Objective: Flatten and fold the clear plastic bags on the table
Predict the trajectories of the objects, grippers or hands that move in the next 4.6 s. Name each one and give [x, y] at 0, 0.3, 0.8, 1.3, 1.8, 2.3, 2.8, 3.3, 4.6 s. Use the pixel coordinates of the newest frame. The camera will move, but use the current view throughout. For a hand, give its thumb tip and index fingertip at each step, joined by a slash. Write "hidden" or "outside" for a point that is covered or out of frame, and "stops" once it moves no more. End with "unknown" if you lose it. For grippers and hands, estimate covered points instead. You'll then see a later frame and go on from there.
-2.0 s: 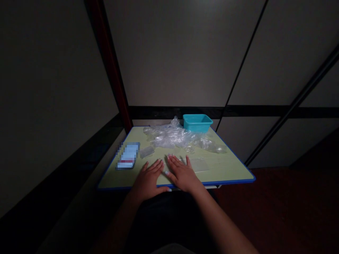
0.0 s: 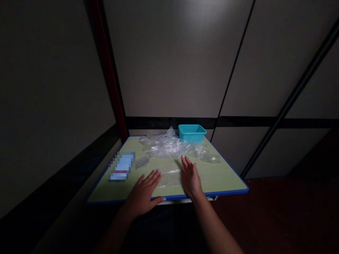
left hand: [162, 198]/[163, 175] [163, 197]/[160, 173] [163, 198]/[161, 174] [162, 197]/[158, 176] [178, 207]/[172, 172] [178, 186]/[174, 170] [163, 186]/[163, 170] [162, 182]/[158, 170] [169, 183]/[163, 172]
right hand: [192, 165]/[188, 153] [186, 167]/[183, 155] [160, 184]/[162, 170] [161, 181]/[162, 167] [201, 165]/[188, 154] [205, 164]/[191, 155] [212, 166]/[196, 155] [164, 180]/[166, 166] [166, 186]/[167, 167]

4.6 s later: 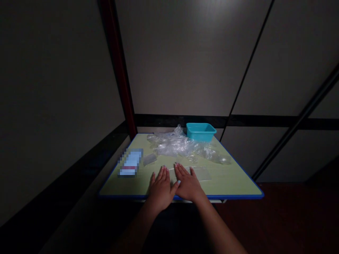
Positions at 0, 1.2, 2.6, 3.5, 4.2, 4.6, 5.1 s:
left hand: [176, 182]/[170, 171] [166, 186]/[162, 171] [139, 162]/[151, 166] unknown
right hand: [173, 185]/[174, 165] [181, 172]/[182, 160] [172, 177]/[177, 164] [171, 180]/[173, 166] stops

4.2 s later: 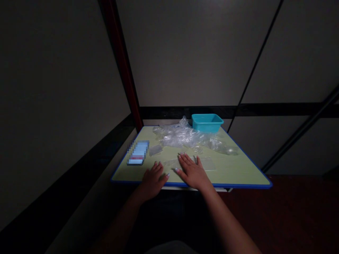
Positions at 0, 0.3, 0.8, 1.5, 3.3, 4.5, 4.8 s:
left hand: [167, 176]/[166, 167] [167, 173]/[166, 166] [152, 161]/[162, 158] [152, 161]/[163, 157] unknown

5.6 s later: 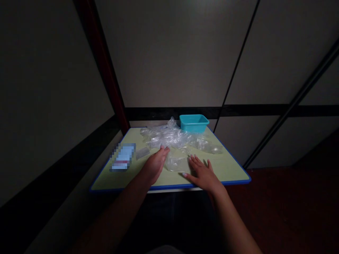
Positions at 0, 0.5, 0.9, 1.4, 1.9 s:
clear plastic bag folded into a long strip: [179, 164] [180, 165] [182, 163] [186, 163] [186, 163]
left hand: [162, 147]/[170, 147] [163, 147]/[171, 147] [171, 144]/[177, 146] [174, 144]/[184, 149] [171, 141]/[184, 150]
right hand: [182, 173]/[186, 158] [184, 172]/[188, 157] [182, 174]/[188, 158] [182, 173]/[187, 160] [185, 165]/[184, 159]

